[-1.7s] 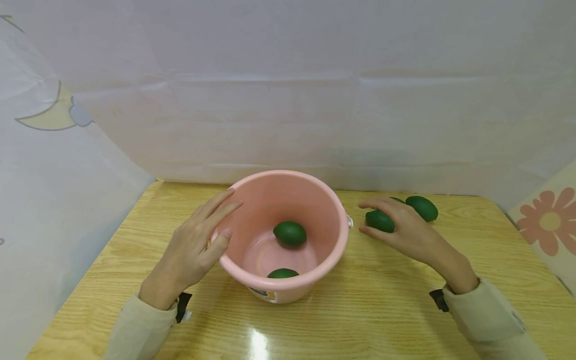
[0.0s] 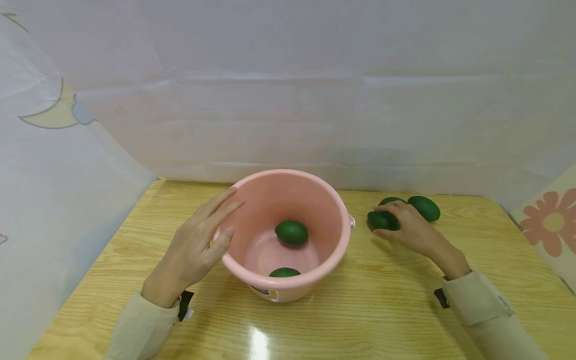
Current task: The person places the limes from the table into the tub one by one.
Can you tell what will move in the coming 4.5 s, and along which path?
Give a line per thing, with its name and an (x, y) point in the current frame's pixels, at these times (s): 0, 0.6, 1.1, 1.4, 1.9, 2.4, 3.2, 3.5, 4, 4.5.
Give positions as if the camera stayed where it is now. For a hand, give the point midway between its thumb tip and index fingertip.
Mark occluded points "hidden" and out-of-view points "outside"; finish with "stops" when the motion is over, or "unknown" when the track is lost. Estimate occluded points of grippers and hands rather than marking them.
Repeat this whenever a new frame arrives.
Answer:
right hand: (381, 221) (381, 226) (383, 231) (382, 231) (381, 233) (381, 229) (379, 226) (381, 223) (381, 216) (377, 212)

